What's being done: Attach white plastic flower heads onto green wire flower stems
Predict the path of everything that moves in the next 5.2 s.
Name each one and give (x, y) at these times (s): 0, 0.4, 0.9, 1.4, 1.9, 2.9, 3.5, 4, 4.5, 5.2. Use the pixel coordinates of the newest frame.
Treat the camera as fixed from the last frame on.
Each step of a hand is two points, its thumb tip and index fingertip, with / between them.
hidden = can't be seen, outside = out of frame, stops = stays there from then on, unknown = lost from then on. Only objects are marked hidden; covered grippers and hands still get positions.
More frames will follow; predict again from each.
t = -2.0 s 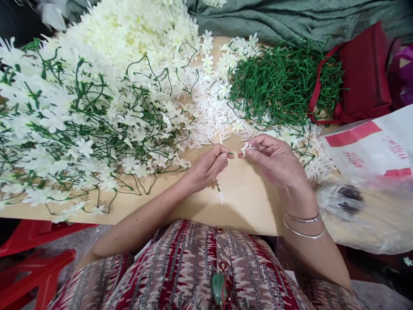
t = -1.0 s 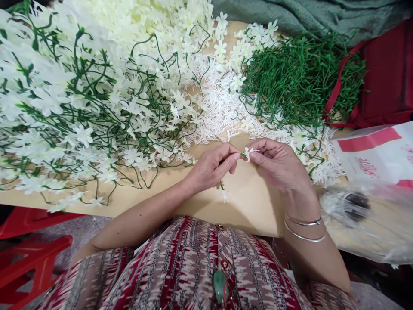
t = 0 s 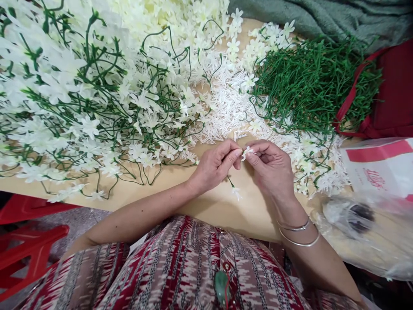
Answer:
green wire stem with a white blossom: (230, 180) (230, 179) (230, 177) (232, 178) (233, 178) (191, 174) (191, 174) hidden hidden hidden
right hand: (243, 152)/(247, 154) (244, 151)/(248, 152) (243, 149)/(246, 152) (246, 152)/(247, 141) (245, 153)/(248, 153) (281, 137)/(277, 136) (239, 150)/(232, 136) (237, 157)/(235, 159) (257, 141)/(253, 134) (260, 138)/(256, 143)

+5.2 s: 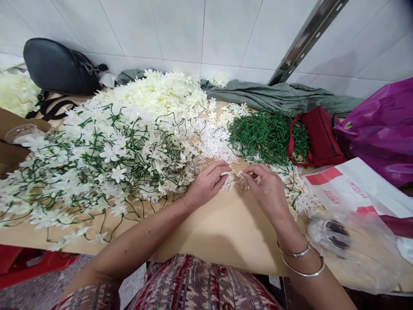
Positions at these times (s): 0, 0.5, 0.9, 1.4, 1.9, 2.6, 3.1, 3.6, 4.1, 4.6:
green wire flower stem: hidden hidden (231, 150) (250, 168) (227, 194) (228, 208) stops
white plastic flower head: hidden (232, 178) (228, 179) (230, 176) (230, 183) (234, 202) (226, 181) (235, 182) (236, 183) (242, 184)
left hand: (226, 176)/(233, 171) (230, 180)/(236, 175) (226, 177)/(230, 176) (228, 176)/(230, 174) (231, 184)/(227, 184) (232, 202)/(234, 204) (229, 183)/(227, 182) (235, 182)/(233, 186) (236, 185)/(237, 185) (238, 192)/(240, 185)
right hand: (243, 172)/(242, 177) (234, 183)/(235, 185) (232, 152)/(231, 151) (255, 172)/(256, 175) (229, 197)/(225, 197) (256, 177)/(256, 173) (256, 176)/(256, 178) (238, 188)/(241, 189) (237, 185)/(240, 189) (242, 185)/(244, 186)

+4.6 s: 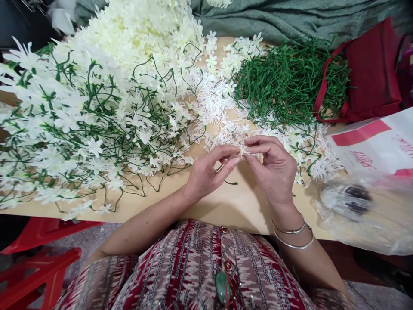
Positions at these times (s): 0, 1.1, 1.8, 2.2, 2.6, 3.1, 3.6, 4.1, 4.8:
green wire flower stem: (228, 182) (232, 172) (220, 179) (220, 181) stops
white plastic flower head: (243, 151) (271, 141) (245, 157) (240, 158) (238, 159) (233, 159) (238, 160) (239, 161) (235, 161)
left hand: (239, 161)/(241, 153) (229, 155)/(230, 157) (235, 158)/(231, 159) (237, 160)/(232, 163) (237, 160)/(232, 164) (233, 159)/(229, 164) (235, 161)/(234, 162) (236, 163)/(235, 160) (236, 164)/(234, 169)
right hand: (244, 153)/(246, 153) (268, 144)/(273, 142) (240, 159)/(245, 157) (239, 161)/(242, 159) (239, 160)/(242, 160) (232, 161)/(237, 161) (237, 163)/(240, 155) (240, 161)/(242, 160) (235, 163)/(238, 165)

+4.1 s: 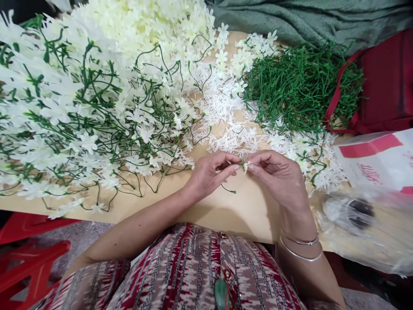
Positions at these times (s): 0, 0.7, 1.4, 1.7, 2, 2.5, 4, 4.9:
green wire flower stem: (224, 187) (225, 189) (224, 206) (215, 203) (214, 187) stops
white plastic flower head: (246, 166) (241, 167) (246, 195) (239, 193) (240, 197) stops
white plastic flower head: hidden hidden hidden hidden hidden (241, 156) (235, 150) (235, 148)
left hand: (241, 168)/(240, 164) (241, 169)/(238, 174) (245, 195)/(239, 191) (244, 191)/(239, 189) (240, 170)/(246, 160) (234, 160)/(237, 159) (232, 151)/(228, 152) (234, 154)/(233, 153)
right hand: (246, 166)/(249, 166) (240, 168)/(244, 170) (260, 157)/(265, 160) (265, 157)/(265, 161) (269, 152)/(269, 155) (250, 159)/(247, 161) (243, 147)/(246, 140) (234, 152)/(242, 138)

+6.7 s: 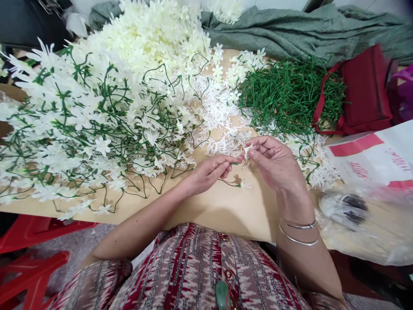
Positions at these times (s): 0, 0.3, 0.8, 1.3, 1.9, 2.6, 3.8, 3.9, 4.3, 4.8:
white plastic flower head: (245, 185) (244, 177) (242, 186) (239, 191) (242, 184) (230, 190) hidden hidden hidden hidden
white plastic flower head: (248, 151) (247, 156) (239, 161) (236, 162) (236, 158) (234, 161) hidden hidden hidden hidden
left hand: (234, 164)/(242, 167) (235, 164)/(234, 161) (235, 162)/(233, 161) (235, 162)/(231, 164) (234, 161)/(234, 157) (233, 160)/(231, 166) (181, 125)/(138, 84) (214, 146)/(214, 120) (229, 161)/(239, 154) (228, 156)/(236, 140)
right hand: (244, 151)/(247, 147) (245, 156)/(245, 154) (236, 161)/(237, 160) (233, 163)/(236, 161) (232, 158)/(237, 157) (231, 160)/(234, 161) (256, 140)/(258, 141) (252, 145)/(253, 146) (248, 141)/(241, 132) (241, 149)/(241, 147)

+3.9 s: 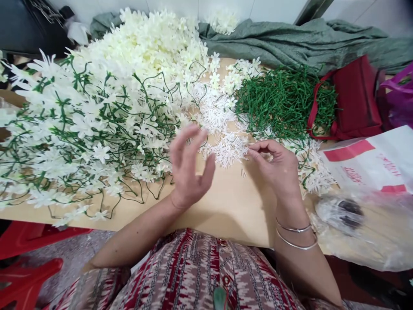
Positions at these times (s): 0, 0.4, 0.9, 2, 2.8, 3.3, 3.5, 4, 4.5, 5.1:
white plastic flower head: hidden hidden (229, 155) (220, 156) (231, 159) (229, 156) (231, 155) (230, 154) (236, 151) (242, 152)
left hand: (211, 153)/(211, 129) (227, 167)/(236, 160) (226, 162)/(233, 146) (224, 155)/(218, 154) (231, 161)/(231, 158) (230, 159)/(227, 155) (230, 160)/(228, 159) (228, 158)/(226, 153) (233, 164)/(231, 154) (234, 167)/(234, 167)
right hand: (249, 150)/(250, 152) (245, 147)/(239, 138) (239, 155)/(238, 153) (251, 151)/(250, 154) (228, 163)/(234, 168) (230, 158)/(234, 165) (229, 158)/(233, 164) (230, 155)/(234, 152) (235, 153)/(239, 153) (242, 151)/(244, 153)

